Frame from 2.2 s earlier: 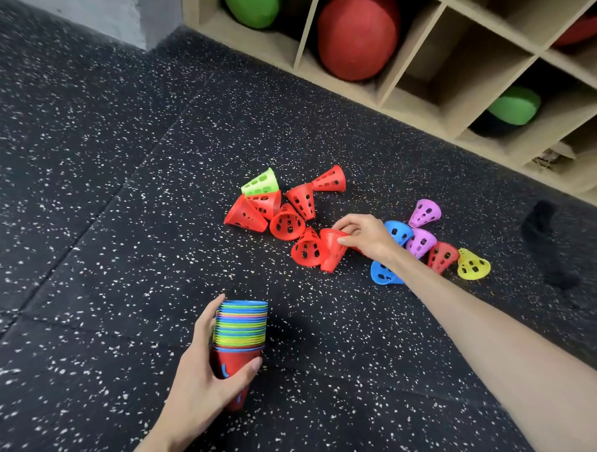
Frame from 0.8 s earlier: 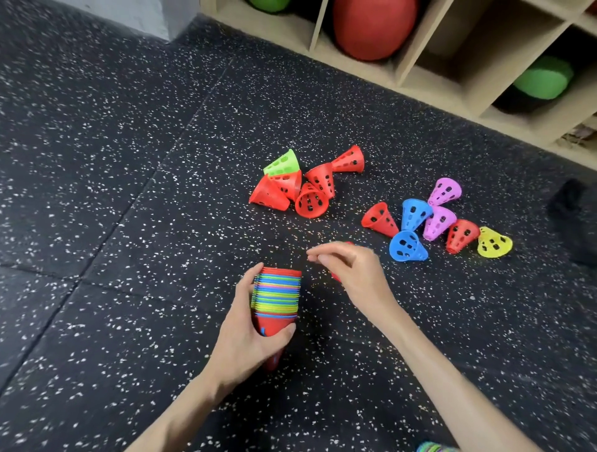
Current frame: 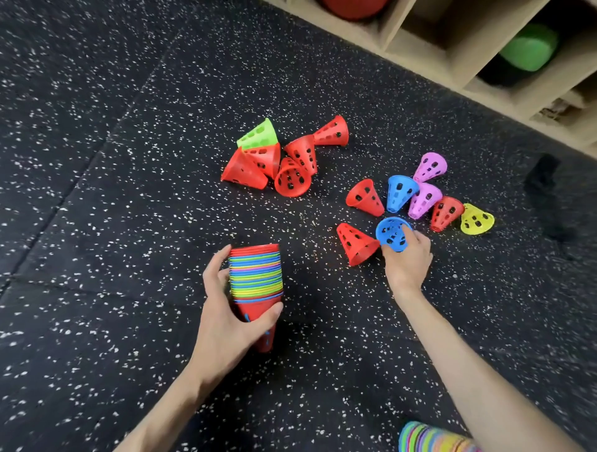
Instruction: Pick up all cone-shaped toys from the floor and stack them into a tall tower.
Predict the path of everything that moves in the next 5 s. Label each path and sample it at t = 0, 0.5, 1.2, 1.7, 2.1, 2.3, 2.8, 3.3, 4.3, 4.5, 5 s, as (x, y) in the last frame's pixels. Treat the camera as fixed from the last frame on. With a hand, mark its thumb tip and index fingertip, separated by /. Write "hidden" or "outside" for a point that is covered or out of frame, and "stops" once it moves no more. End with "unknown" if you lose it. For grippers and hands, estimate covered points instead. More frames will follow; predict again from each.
multicoloured cone stack with red outer cone: (257, 291) (240, 282) (265, 306) (255, 269) (241, 266) (241, 267) (241, 267) (233, 260) (231, 261) (221, 276) hidden
red cone: (255, 249) (226, 241) hidden hidden hidden hidden hidden hidden hidden hidden hidden
red cone: (356, 244) (356, 244) (356, 244) (285, 204) (275, 183) (244, 192) (230, 215) (214, 191) hidden hidden hidden
blue cone: (393, 233) (380, 215) (270, 257) (259, 227) (239, 223) (239, 226) hidden hidden hidden hidden hidden
green cone: (258, 136) (258, 136) (258, 136) (258, 136) (258, 136) (258, 136) (258, 136) (258, 136) (228, 191) (220, 211) hidden
left hand: (283, 312)/(232, 246) (269, 294)/(208, 245) (286, 331)/(245, 248) (277, 286)/(240, 214) (263, 282)/(222, 217) (262, 283)/(221, 218) (266, 281)/(221, 214) (261, 275)/(209, 213) (260, 273)/(203, 211) (250, 291)/(190, 222) unknown
right hand: (385, 246)/(402, 228) (371, 228)/(380, 222) (288, 254)/(272, 259) (306, 214)/(292, 192) (293, 182)/(292, 187) (273, 190)/(273, 202) (251, 210)/(243, 227) (251, 154)/(256, 106) (242, 170)/(226, 164) (236, 201)/(222, 197) unknown

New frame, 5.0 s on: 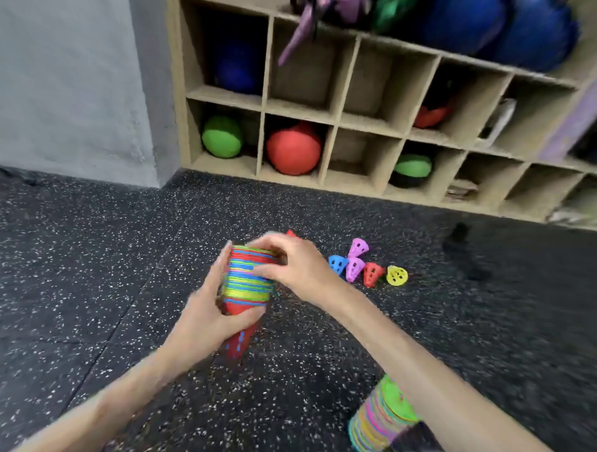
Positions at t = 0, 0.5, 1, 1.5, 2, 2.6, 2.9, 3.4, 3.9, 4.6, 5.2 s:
multicoloured cone stack with red outer cone: (247, 291) (497, 244) (498, 338) (434, 347) (430, 382) (436, 389) (436, 389) hidden hidden hidden hidden
red cone: (231, 271) (231, 271) (231, 271) (231, 271) (231, 271) (231, 271) (231, 271) (232, 271) (234, 272) (245, 290) (252, 298)
red cone: (262, 268) (262, 268) (262, 268) (262, 268) (262, 268) (262, 268) (262, 268) (262, 268) (258, 270) (261, 258) (254, 289)
left hand: (265, 314)/(236, 243) (449, 311)/(484, 165) (482, 362)/(480, 292) (429, 335)/(415, 274) (447, 387)/(442, 342) (475, 341)/(453, 288) (370, 278)/(372, 216) (253, 270)/(244, 247) (237, 273)/(224, 255) (244, 281)/(238, 273) (253, 287)/(240, 268)
right hand: (254, 270)/(248, 251) (514, 267)/(557, 190) (498, 367)/(503, 298) (430, 391)/(447, 348) (412, 422)/(425, 390) (476, 351)/(480, 314) (424, 263)/(420, 233) (280, 257)/(274, 242) (259, 265)/(258, 250) (260, 244)/(256, 237) (252, 271)/(245, 267)

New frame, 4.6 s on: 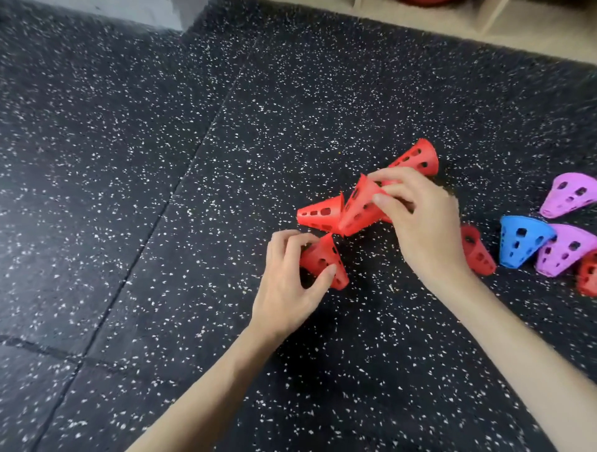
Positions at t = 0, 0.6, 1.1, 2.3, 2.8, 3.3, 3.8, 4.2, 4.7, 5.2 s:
red cone: (324, 260) (335, 276) (337, 266) (341, 263) (338, 259) (336, 262) (336, 264) (339, 260) (344, 260) (478, 234)
red cone: (362, 206) (341, 261) hidden hidden hidden hidden hidden hidden hidden hidden
red cone: (380, 193) (380, 193) (380, 193) (380, 193) (380, 193) (380, 193) (380, 193) (376, 192) (396, 181) (479, 219)
red cone: (477, 250) (477, 250) (477, 250) (477, 250) (456, 239) (354, 245) (344, 256) hidden hidden hidden
left hand: (329, 265)/(317, 244) (347, 283)/(320, 232) (346, 274)/(326, 235) (350, 275)/(333, 231) (348, 268)/(323, 231) (347, 270)/(322, 231) (346, 269)/(331, 228) (346, 267)/(325, 226) (352, 267)/(331, 224) (495, 243)/(469, 177)
right hand: (377, 196)/(371, 177) (348, 253)/(334, 242) (347, 216)/(332, 200) (404, 247)/(390, 238) (469, 249)/(472, 247) (370, 250)/(369, 266) (353, 256)/(352, 249) (386, 189)/(381, 162) (414, 173)/(405, 183) (507, 220)/(489, 211)

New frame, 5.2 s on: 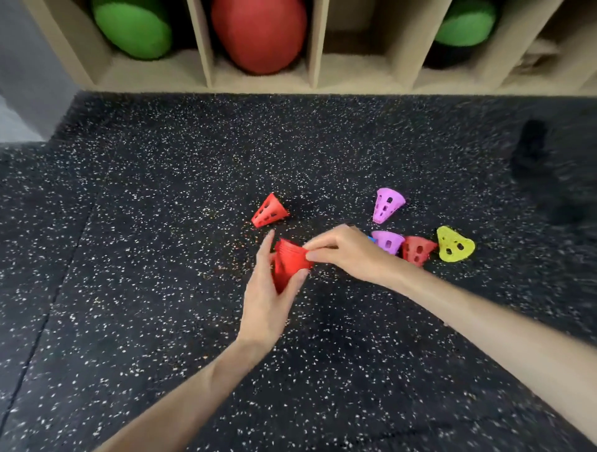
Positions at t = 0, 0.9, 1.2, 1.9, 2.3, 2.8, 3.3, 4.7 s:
red cone: (285, 272) (319, 286) (319, 283) (317, 281) (316, 281) (316, 284) (317, 288) (361, 282)
red cone: (418, 250) (422, 251) (420, 216) (385, 235) (386, 234) (331, 237) hidden hidden
pink cone: (388, 241) (388, 241) (388, 241) (385, 252) (381, 251) (327, 258) (318, 270) hidden
left hand: (303, 273)/(272, 232) (321, 301)/(306, 266) (321, 301)/(306, 264) (321, 298)/(303, 263) (320, 297)/(298, 263) (321, 294)/(294, 259) (312, 289)/(298, 262) (364, 298)/(356, 249)
right hand: (306, 254)/(299, 248) (431, 246)/(420, 236) (430, 214)/(422, 203) (397, 236)/(389, 232) (390, 245)/(383, 234) (339, 259)/(332, 242) (324, 285)/(314, 269) (374, 278)/(362, 261)

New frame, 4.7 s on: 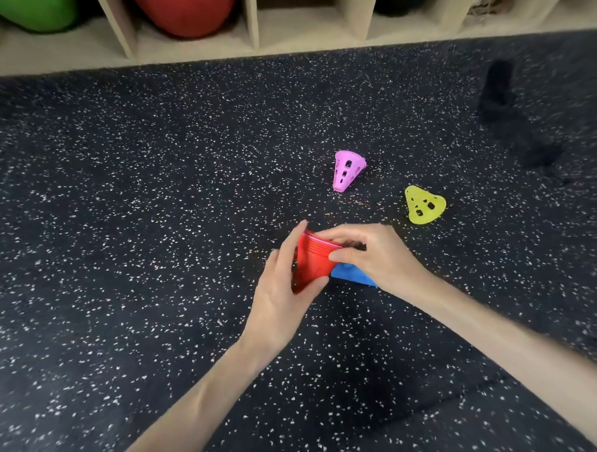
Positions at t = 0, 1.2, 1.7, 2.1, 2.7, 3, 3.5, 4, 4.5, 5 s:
red cone: (315, 263) (313, 298) (315, 299) (316, 297) (314, 294) (314, 295) (305, 304) outside hidden hidden
blue cone: (353, 274) (326, 259) (323, 273) (323, 272) (321, 271) (321, 273) (309, 281) hidden hidden hidden
pink cone: (348, 170) (348, 170) (348, 170) (348, 170) (348, 170) (338, 187) (327, 239) hidden hidden hidden
yellow cone: (424, 205) (424, 205) (424, 205) (421, 199) (364, 141) (342, 171) (330, 219) hidden hidden hidden
left hand: (323, 280)/(304, 224) (319, 304)/(295, 261) (320, 306)/(295, 259) (321, 307)/(296, 258) (319, 305)/(295, 258) (319, 305)/(294, 259) (315, 317)/(287, 269) outside unknown
right hand: (331, 255)/(314, 237) (342, 260)/(332, 249) (381, 225)/(375, 210) (423, 202)/(424, 190) (389, 142)/(377, 130) (346, 178)/(340, 170) (337, 239)/(319, 218) outside/(258, 443) unknown

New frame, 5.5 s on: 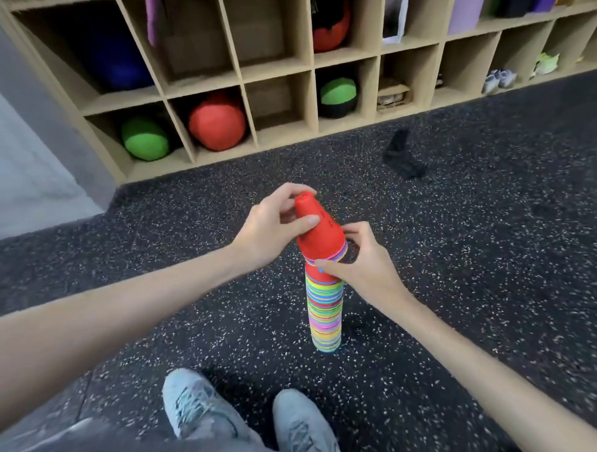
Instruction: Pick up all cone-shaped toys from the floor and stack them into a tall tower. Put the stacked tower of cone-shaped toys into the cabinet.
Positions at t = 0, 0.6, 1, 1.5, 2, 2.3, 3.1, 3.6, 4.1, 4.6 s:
multicoloured cone stack with red outer cone: (325, 286) (325, 286) (325, 286) (328, 293) (332, 281) (336, 278) (205, 192) (17, 111) (72, 111) outside
multicoloured cone tower: (326, 326) (326, 326) (326, 326) (330, 311) (337, 299) (342, 294) (222, 214) (79, 162) (97, 156) outside
red cone: (320, 229) (316, 253) (328, 262) (338, 251) (345, 240) (354, 236) (237, 103) outside (119, 65) outside
left hand: (317, 222)/(313, 196) (318, 255)/(310, 225) (329, 298)/(311, 249) (329, 331)/(300, 296) (339, 341)/(318, 315) (339, 342)/(319, 314) (223, 282)/(192, 236) (34, 247)/(2, 170) (66, 187)/(39, 140) outside
right hand: (314, 266)/(338, 234) (319, 251)/(328, 205) (329, 261)/(321, 234) (327, 264)/(332, 221) (330, 250)/(337, 210) (339, 241)/(346, 205) (192, 115)/(213, 13) outside (73, 75)/(115, 23) outside

